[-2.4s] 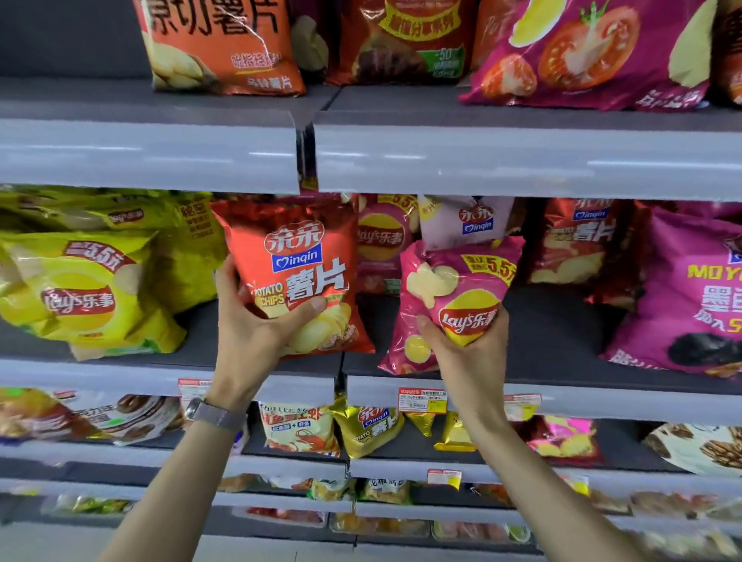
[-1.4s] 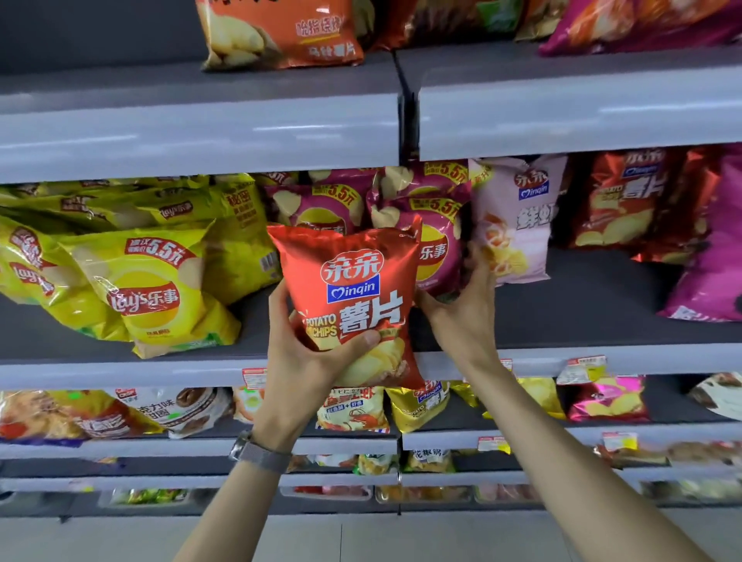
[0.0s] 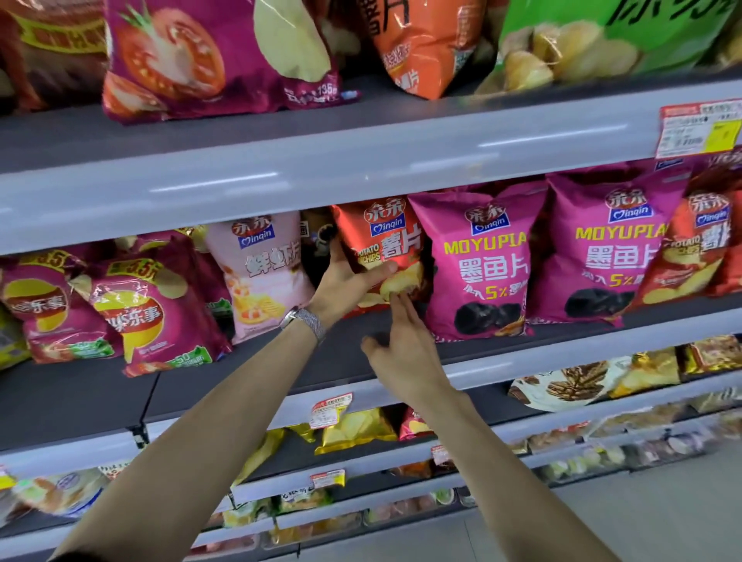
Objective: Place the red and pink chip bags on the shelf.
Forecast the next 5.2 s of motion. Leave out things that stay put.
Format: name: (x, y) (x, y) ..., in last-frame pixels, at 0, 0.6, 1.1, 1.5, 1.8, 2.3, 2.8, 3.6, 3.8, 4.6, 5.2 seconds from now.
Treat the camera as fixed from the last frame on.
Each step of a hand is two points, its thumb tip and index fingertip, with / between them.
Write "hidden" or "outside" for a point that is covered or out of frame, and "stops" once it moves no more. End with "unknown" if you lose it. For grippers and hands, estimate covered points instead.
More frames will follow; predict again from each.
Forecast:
pink Moyupian snack bag: (481, 262) (481, 262) (481, 262) (480, 258) (474, 262) (464, 259) (449, 266) (298, 309) (334, 313) (712, 283) outside
red Qinqin potato chip bag: (689, 249) (689, 249) (689, 249) (697, 241) (690, 238) outside outside (475, 267) (472, 267) (466, 272) (466, 272)
left hand: (397, 268)/(358, 240) (393, 355)/(381, 305) (479, 337)/(438, 282) (523, 309)/(457, 267) (516, 305)/(451, 264) (498, 301)/(446, 260) (491, 308)/(423, 261) (340, 360)/(274, 294) (370, 372)/(313, 314) outside/(624, 267) (658, 300)/(638, 259)
right hand: (367, 336)/(396, 288) (429, 368)/(435, 347) (605, 351)/(627, 336) (663, 279)/(735, 249) (657, 260)/(704, 234) outside (727, 296)/outside (439, 289)/(511, 267) (441, 289)/(520, 267) (732, 355)/(703, 298) outside

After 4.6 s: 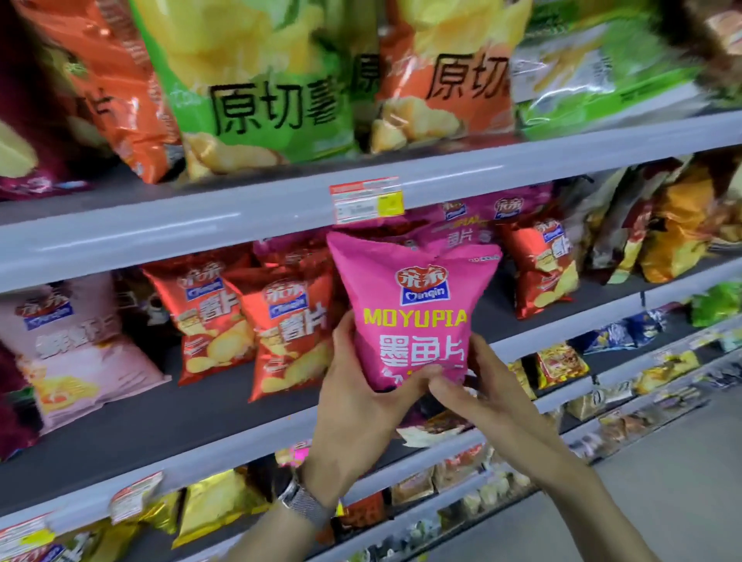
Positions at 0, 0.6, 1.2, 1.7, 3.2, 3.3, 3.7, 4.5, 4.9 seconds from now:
pink Moyupian snack bag: (415, 319) (515, 275) (499, 266) (486, 269) (479, 269) stops
pink Moyupian snack bag: (400, 290) (400, 290) (404, 289) (397, 290) (395, 299) (380, 310) (304, 356) (325, 358) (411, 306)
red Qinqin potato chip bag: (543, 264) (543, 264) (543, 264) (543, 264) (558, 258) (533, 265) (418, 292) (393, 291) (416, 289)
left hand: (442, 368)/(373, 311) (430, 332)/(405, 300) (441, 311)/(373, 279) (429, 312)/(368, 279) (444, 319)/(368, 290) (424, 334)/(356, 301) (343, 389)/(278, 346) (362, 387)/(292, 341) (443, 341)/(372, 296)
right hand: (430, 380)/(433, 330) (520, 289)/(521, 268) (501, 272)/(506, 256) (490, 273)/(490, 260) (545, 272)/(607, 236) (519, 282)/(579, 244) (394, 310)/(456, 269) (395, 320)/(426, 292) (410, 372)/(428, 307)

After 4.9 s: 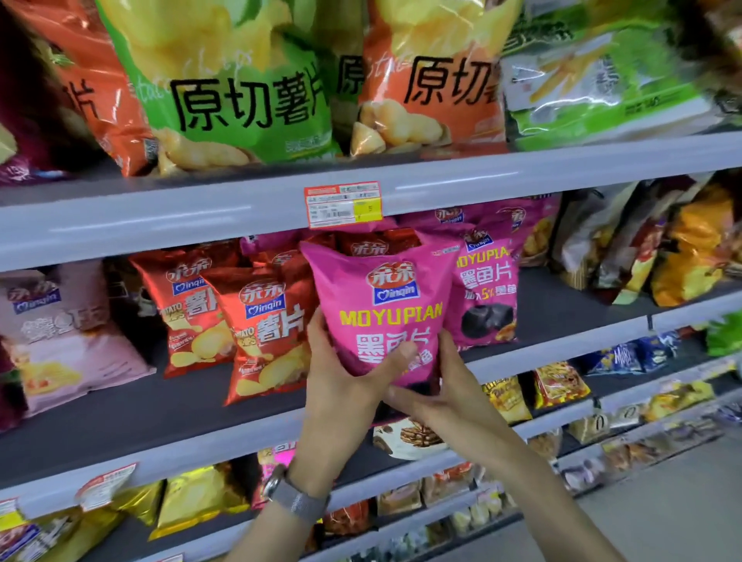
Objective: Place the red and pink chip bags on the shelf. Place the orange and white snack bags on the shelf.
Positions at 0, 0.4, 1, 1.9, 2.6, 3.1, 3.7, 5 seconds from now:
pink Moyupian snack bag: (388, 315) (498, 306) (585, 260) (542, 265) stops
red Qinqin potato chip bag: (396, 298) (423, 298) (392, 302) (380, 304) stops
left hand: (415, 354)/(350, 303) (524, 325)/(473, 280) (447, 334)/(381, 311) (415, 345)/(360, 303) (498, 421)/(486, 401) (647, 420)/(626, 409) outside (739, 261)/(688, 251)
right hand: (379, 384)/(406, 317) (514, 346)/(510, 305) (602, 281)/(602, 254) (554, 285)/(557, 267) (576, 366)/(577, 355) (679, 415)/(672, 406) outside outside

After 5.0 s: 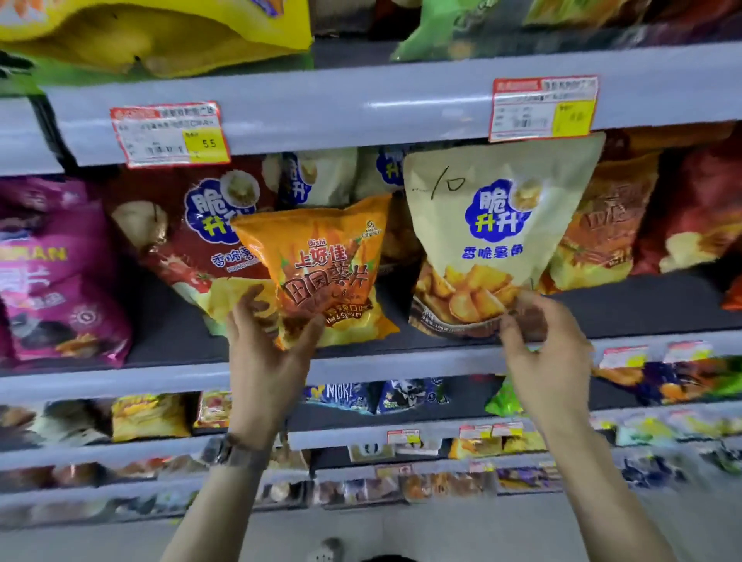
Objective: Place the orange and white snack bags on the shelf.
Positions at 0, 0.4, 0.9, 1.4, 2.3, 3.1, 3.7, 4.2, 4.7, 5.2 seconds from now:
yellow-orange Oishi chip bag: (322, 273) (323, 275) (308, 274) (208, 320) (330, 333) (508, 254) (501, 264) stops
cream-white potato wedge bag: (493, 238) (489, 239) (488, 241) (376, 246) (330, 251) stops
dark red Oishi chip bag: (693, 214) (693, 214) (693, 214) (693, 214) (693, 214) (693, 214) (693, 214) (693, 214) (693, 214) (708, 212)
left hand: (326, 317)/(268, 288) (338, 309)/(289, 279) (316, 313)/(288, 291) (219, 363)/(183, 343) (330, 379)/(297, 347) (511, 282)/(464, 261) (491, 317)/(452, 290) (549, 365)/(514, 342) (630, 307)/(593, 290) (656, 236)/(567, 214)
right hand: (505, 319)/(518, 297) (511, 288)/(537, 252) (501, 296)/(514, 272) (394, 297)/(408, 276) (385, 378)/(393, 332) (525, 305)/(533, 257) (516, 318)/(517, 287) (591, 332)/(588, 298) (686, 289)/(695, 265) (714, 252)/(730, 223)

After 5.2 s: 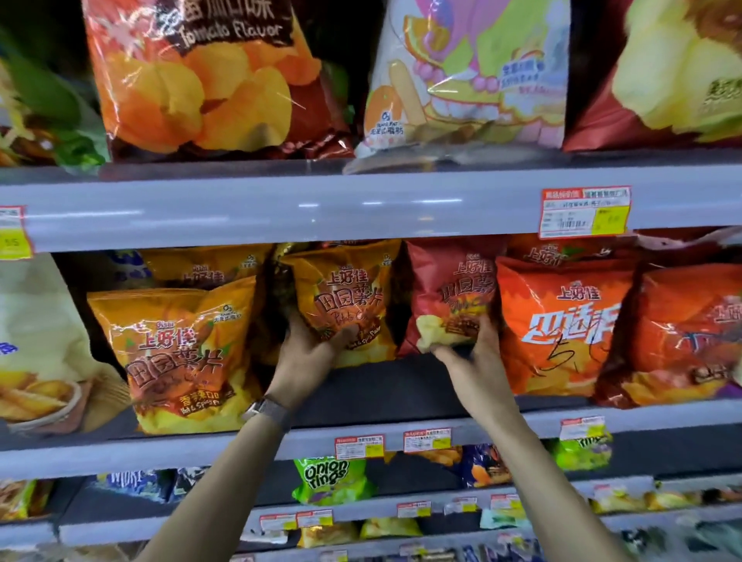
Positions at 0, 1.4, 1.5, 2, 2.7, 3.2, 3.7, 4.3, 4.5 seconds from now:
yellow-orange Oishi chip bag: (344, 301) (282, 369) (273, 374) (287, 376) (433, 306) (442, 303) (448, 294) stops
dark red Oishi chip bag: (452, 295) (414, 290) (392, 292) (343, 279) (336, 299) stops
left hand: (359, 324)/(314, 296) (287, 418)/(249, 379) (280, 425)/(242, 386) (284, 421)/(248, 376) (439, 320)/(399, 302) (438, 332)/(407, 306) (415, 323)/(397, 282) (410, 367)/(415, 347) (405, 397)/(406, 373)
right hand: (425, 340)/(468, 307) (400, 325)/(441, 291) (390, 324)/(425, 296) (360, 330)/(389, 305) (445, 375)/(461, 348) (441, 365)/(438, 362) (430, 361)/(428, 348) (428, 374)/(425, 344) (430, 398)/(424, 377)

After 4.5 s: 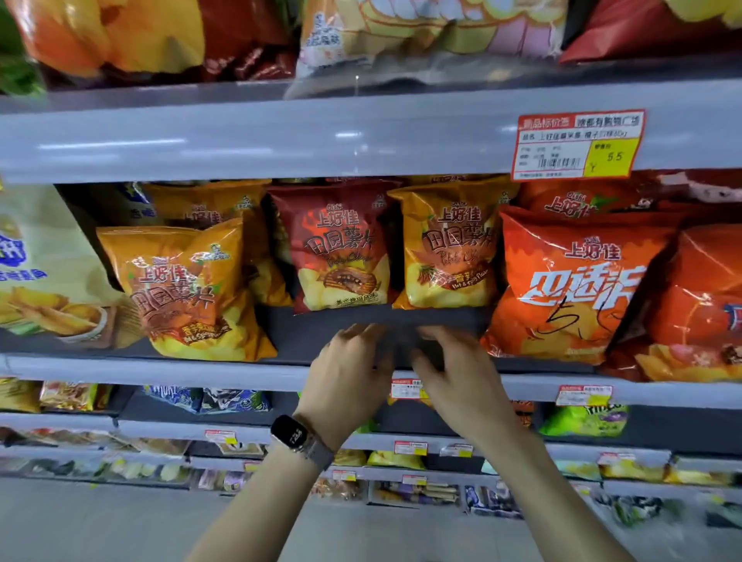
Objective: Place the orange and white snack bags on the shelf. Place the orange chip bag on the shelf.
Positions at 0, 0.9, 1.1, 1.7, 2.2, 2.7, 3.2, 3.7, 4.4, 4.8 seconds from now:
bright orange Oishi bag with white lettering: (576, 287) (576, 287) (576, 287) (572, 290) (570, 290) (545, 272) (483, 284) (468, 305) outside outside
red-orange Oishi tomato chip bag: (696, 304) (696, 304) (696, 304) outside (734, 307) outside (662, 307) (600, 292) (669, 299) (669, 299)
left hand: (385, 348)/(395, 325) (443, 467)/(431, 463) (496, 415)/(483, 375) (594, 345)/(522, 292) (587, 331)/(522, 284) (566, 315)/(513, 275) (498, 330)/(457, 289) (493, 360)/(432, 309) outside/(674, 330) outside/(708, 285)
right hand: (412, 351)/(412, 330) (621, 502)/(628, 477) (699, 457)/(701, 436) outside (726, 358)/outside (725, 360)/outside (646, 350)/(675, 309) (585, 329)/(612, 293) outside outside

